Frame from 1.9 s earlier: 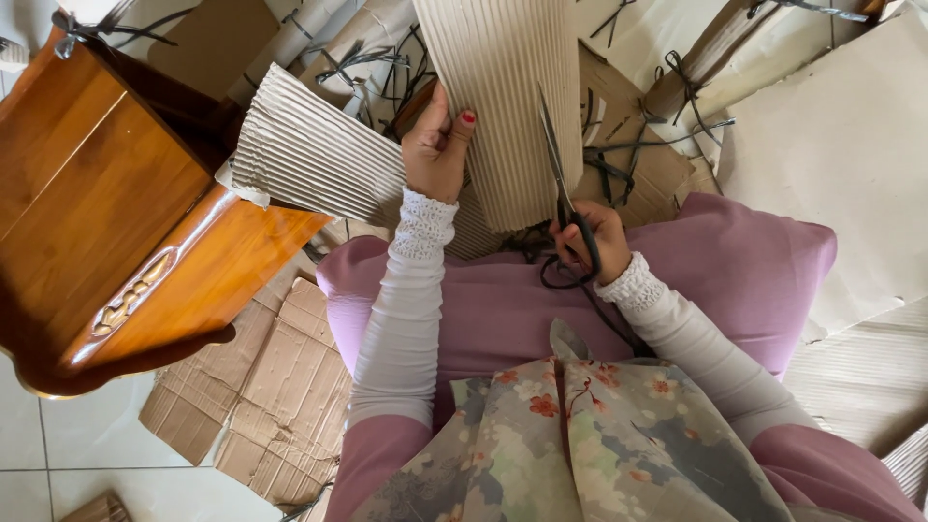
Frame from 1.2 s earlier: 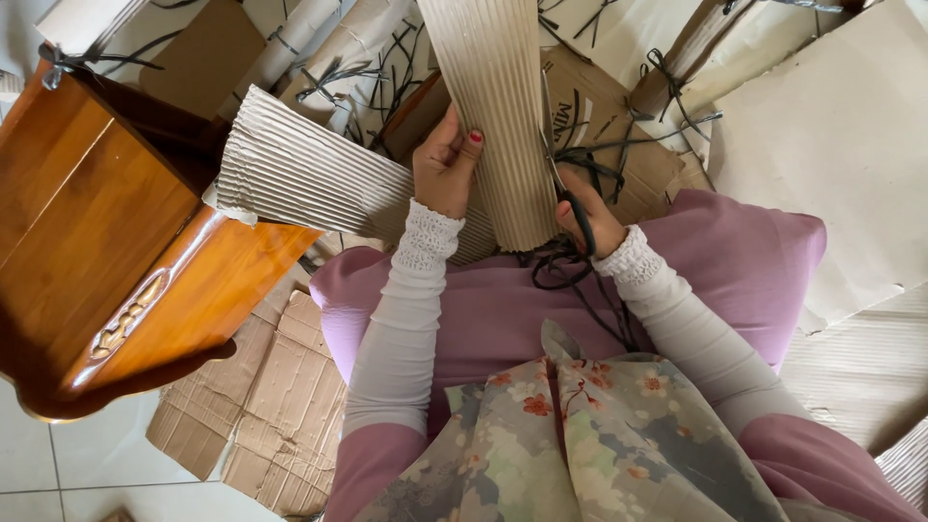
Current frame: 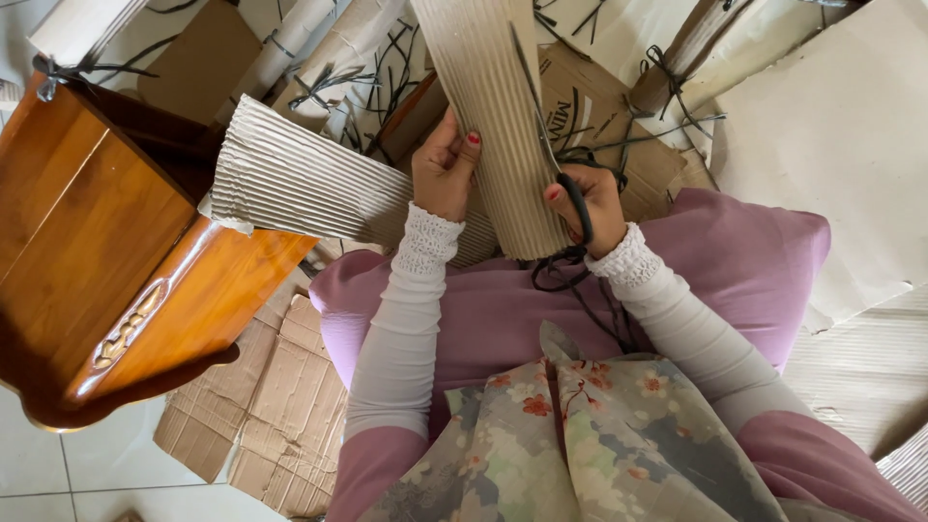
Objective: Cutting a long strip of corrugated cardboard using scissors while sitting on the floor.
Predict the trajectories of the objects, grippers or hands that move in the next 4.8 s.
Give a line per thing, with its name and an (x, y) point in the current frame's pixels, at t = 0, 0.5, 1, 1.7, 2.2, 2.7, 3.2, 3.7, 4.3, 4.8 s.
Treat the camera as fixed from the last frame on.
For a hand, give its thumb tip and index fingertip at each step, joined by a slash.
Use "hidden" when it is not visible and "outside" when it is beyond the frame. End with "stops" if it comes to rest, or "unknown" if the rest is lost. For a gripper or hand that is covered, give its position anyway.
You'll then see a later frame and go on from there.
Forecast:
black-handled scissors: (555, 164) (560, 150) (539, 196) (546, 186) (543, 219) (540, 182) (541, 176) (550, 170) (536, 196) (542, 188)
corrugated cardboard sheet: hidden hidden (544, 81) (543, 88) (528, 102) (551, 85) (554, 83) (569, 82) (550, 91) (561, 91)
corrugated cardboard strip: (490, 101) (499, 100) (441, 112) (472, 125) (434, 124) (470, 129) (475, 133) (482, 132) (461, 162) (482, 170)
left hand: (471, 132)/(454, 94) (492, 144)/(472, 104) (454, 132)/(431, 102) (471, 142)/(461, 111) (417, 137)/(415, 115) (457, 143)/(456, 113) (467, 146)/(466, 116) (490, 159)/(489, 126) (455, 143)/(442, 115) (474, 148)/(457, 114)
right hand: (547, 180)/(574, 210) (546, 163)/(565, 184) (525, 222)/(562, 216) (559, 183)/(527, 206) (581, 237)/(554, 278) (551, 213)/(522, 219) (538, 204)/(549, 219) (540, 198)/(559, 211) (530, 227)/(554, 223) (532, 211)/(554, 215)

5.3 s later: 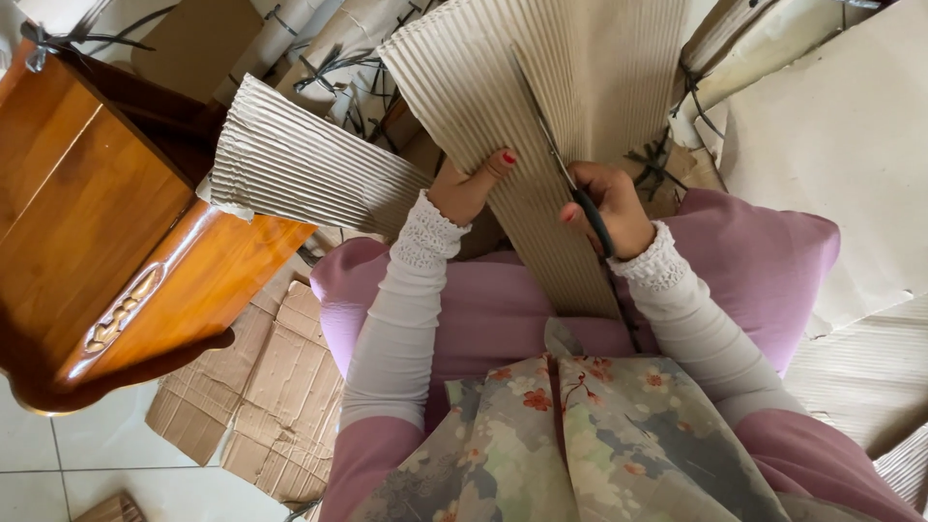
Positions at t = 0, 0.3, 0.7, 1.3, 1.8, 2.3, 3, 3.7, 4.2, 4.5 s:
black-handled scissors: (561, 167) (560, 168) (560, 161) (554, 140) (553, 140) (561, 107) (603, 185) (593, 154) (541, 166) (541, 162)
corrugated cardboard sheet: (609, 75) (606, 81) (604, 78) (609, 69) (605, 52) (533, 105) stops
corrugated cardboard strip: (515, 167) (515, 172) (518, 175) (525, 179) (531, 186) (545, 207) (383, 147) (359, 169) stops
left hand: (513, 153)/(488, 116) (514, 157)/(490, 122) (515, 160)/(492, 128) (521, 163)/(499, 135) (527, 167)/(507, 141) (558, 182)/(538, 156) (397, 134)/(319, 125) (521, 170)/(479, 114) (516, 219)/(503, 189) (506, 219)/(490, 210)
right hand: (554, 202)/(570, 206) (555, 191)/(572, 201) (546, 181)/(573, 193) (546, 160)/(571, 174) (540, 162)/(571, 175) (541, 132)/(575, 174) (578, 179)/(608, 197) (567, 183)/(600, 185) (551, 196)/(576, 169) (550, 190)/(575, 169)

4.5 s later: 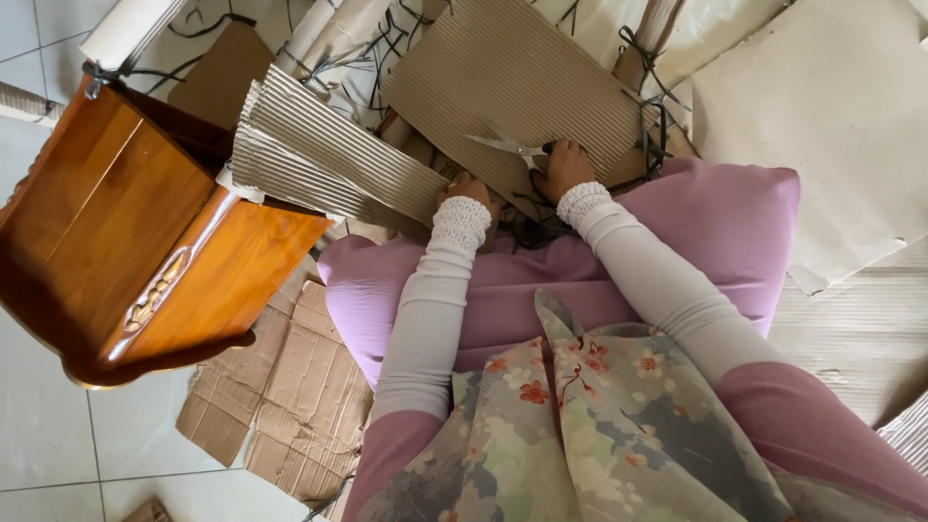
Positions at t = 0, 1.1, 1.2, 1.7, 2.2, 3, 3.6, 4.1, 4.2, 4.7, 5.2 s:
black-handled scissors: (526, 152) (578, 128) (545, 125) (505, 139) (509, 142) (506, 162) (532, 178) (491, 154) (490, 154) (492, 155) (499, 155)
corrugated cardboard sheet: (510, 99) (559, 68) (507, 64) (501, 68) (461, 68) (441, 63) (422, 78) (438, 80) (437, 80) (457, 78) (468, 76)
left hand: (496, 206)/(482, 200) (539, 150)/(524, 126) (539, 146)/(519, 114) (515, 139)/(487, 102) (463, 145)/(476, 97) (399, 125)/(378, 126) (382, 117)/(354, 121) (386, 112)/(360, 103) (383, 112)/(359, 106) (409, 115)/(374, 86) (423, 117)/(386, 84)
right hand: (537, 178)/(559, 155) (550, 149)/(580, 148) (532, 153)/(562, 134) (519, 177)/(534, 147) (504, 168)/(531, 141) (513, 189)/(524, 212) (540, 189)/(562, 221) (513, 181)/(504, 204) (508, 183)/(506, 203) (505, 180)/(501, 202) (505, 175)/(508, 198)

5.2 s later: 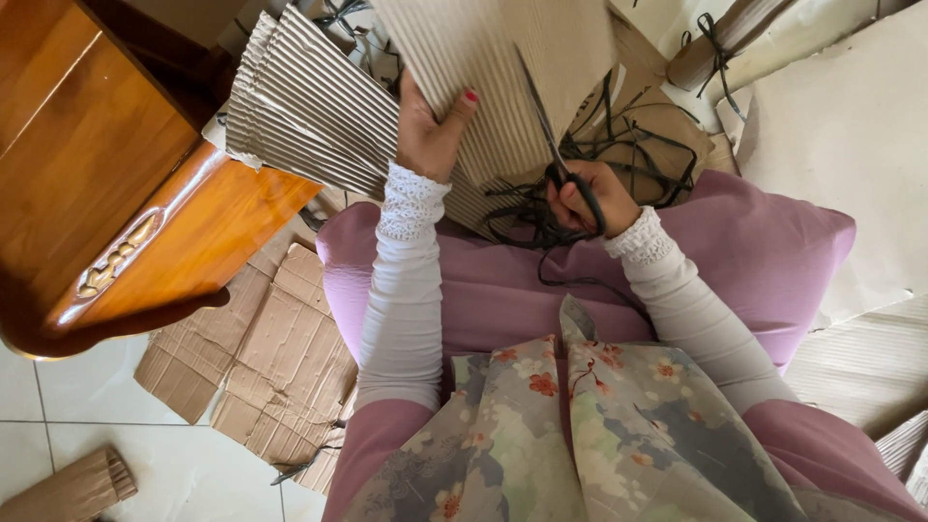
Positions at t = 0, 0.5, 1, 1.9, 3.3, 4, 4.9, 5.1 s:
black-handled scissors: (557, 157) (562, 151) (575, 144) (567, 153) (569, 162) (583, 158) (597, 138) (600, 132)
corrugated cardboard sheet: (544, 58) (554, 57) (593, 65) (578, 70) (588, 70) (614, 71) (612, 49) (608, 47)
corrugated cardboard strip: hidden (474, 71) (503, 77) (481, 80) (486, 98) (494, 114) (536, 153) (537, 152)
left hand: (473, 92)/(434, 43) (485, 99)/(452, 47) (511, 115)/(476, 54) (475, 94)/(452, 55) (466, 96)/(470, 82) (480, 97)/(483, 78) (547, 131)/(531, 100) (549, 133)/(534, 108)
right hand: (563, 185)/(554, 203) (563, 181)/(566, 215) (574, 159)/(546, 180) (600, 180)/(569, 218) (572, 181)/(578, 210) (572, 184)/(611, 204) (588, 149)/(593, 181) (589, 149)/(601, 184)

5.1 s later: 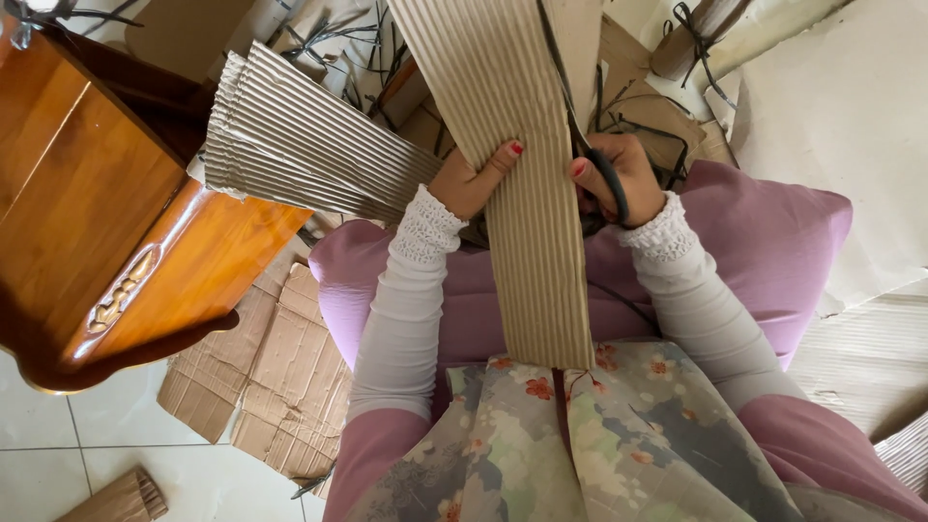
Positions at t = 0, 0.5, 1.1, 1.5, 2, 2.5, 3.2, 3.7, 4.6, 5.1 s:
black-handled scissors: (579, 135) (593, 124) (606, 106) (622, 86) (619, 73) (640, 72) (564, 81) (523, 86) stops
corrugated cardboard sheet: (579, 51) (596, 39) hidden hidden hidden (559, 45) stops
corrugated cardboard strip: (519, 160) (535, 182) (547, 189) (554, 194) (548, 186) (540, 164) (453, 102) (437, 59) (436, 73) (471, 89)
left hand: (527, 140)/(513, 115) (555, 163)/(543, 132) (561, 172)/(554, 151) (551, 189)/(566, 163) (545, 182)/(561, 166) (532, 152)/(533, 136) (432, 88)/(442, 111) (445, 105)/(417, 82) (457, 124)/(431, 100) (497, 126)/(466, 102)
right hand: (569, 153)/(585, 186) (589, 141)/(594, 173) (592, 123)/(617, 159) (607, 113)/(624, 142) (604, 97)/(626, 150) (608, 106)/(596, 112) (597, 136)/(602, 148) (581, 150)/(593, 138) (530, 192)/(532, 168) (523, 196)/(556, 112)

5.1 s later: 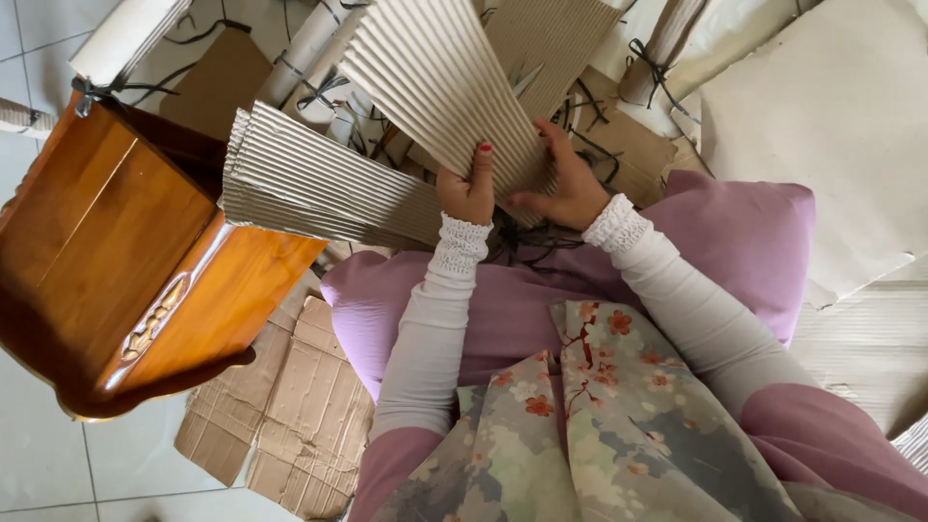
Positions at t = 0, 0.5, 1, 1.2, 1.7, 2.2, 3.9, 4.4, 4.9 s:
corrugated cardboard strip: (348, 174) (348, 174) (348, 174) (348, 174) (348, 174) (329, 216) hidden hidden (389, 156)
corrugated cardboard strip: (457, 109) (455, 129) (447, 128) (478, 107) (428, 138) (349, 169) hidden hidden (390, 138)
corrugated cardboard strip with ragged end: (326, 215) (326, 215) (326, 215) (326, 215) (326, 215) (315, 229) hidden hidden (376, 173)
left hand: (482, 139)/(453, 122) (455, 131)/(437, 120) (466, 132)/(453, 122) (497, 147)/(468, 121) (342, 220)/(287, 246) (380, 199)/(349, 194) (542, 211)/(503, 163) (567, 194)/(509, 127) (507, 164)/(510, 172)
right hand: (511, 198)/(533, 123) (567, 159)/(570, 142) (529, 188)/(522, 175) (539, 169)/(534, 160) (473, 189)/(466, 166) (401, 196)/(395, 160) unknown

